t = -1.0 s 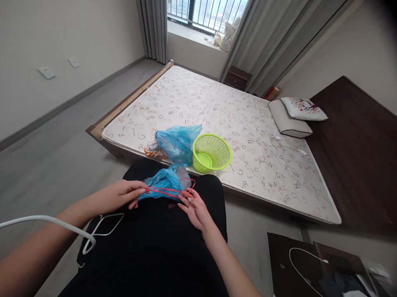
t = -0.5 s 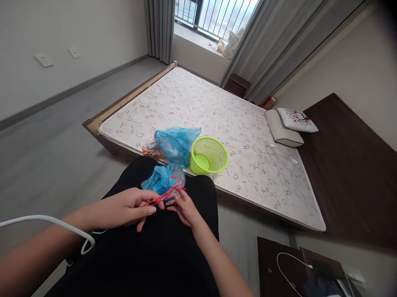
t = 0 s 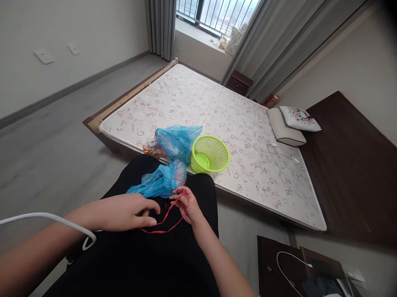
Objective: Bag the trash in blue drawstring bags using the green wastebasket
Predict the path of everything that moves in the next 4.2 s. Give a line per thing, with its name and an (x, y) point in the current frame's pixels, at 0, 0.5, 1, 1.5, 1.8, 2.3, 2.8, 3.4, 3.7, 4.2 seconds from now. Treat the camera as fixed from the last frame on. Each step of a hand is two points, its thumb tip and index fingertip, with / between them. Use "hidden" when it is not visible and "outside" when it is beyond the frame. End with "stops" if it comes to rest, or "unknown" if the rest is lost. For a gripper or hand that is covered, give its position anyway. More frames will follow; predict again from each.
blue trash bag with red drawstring: (161, 181) (159, 181) (158, 182) (167, 186) stops
left hand: (151, 219)/(155, 213) (176, 212)/(179, 195) (173, 207)/(179, 204) (157, 192)/(150, 199) (146, 175)/(142, 182) (126, 167)/(132, 164) (133, 176)/(140, 157) (138, 178)/(141, 153) (138, 179)/(141, 154) (134, 179)/(141, 155)
right hand: (179, 195)/(179, 189) (176, 206)/(172, 193) (176, 201)/(173, 198) (200, 184)/(191, 190) (208, 185)/(196, 187) stops

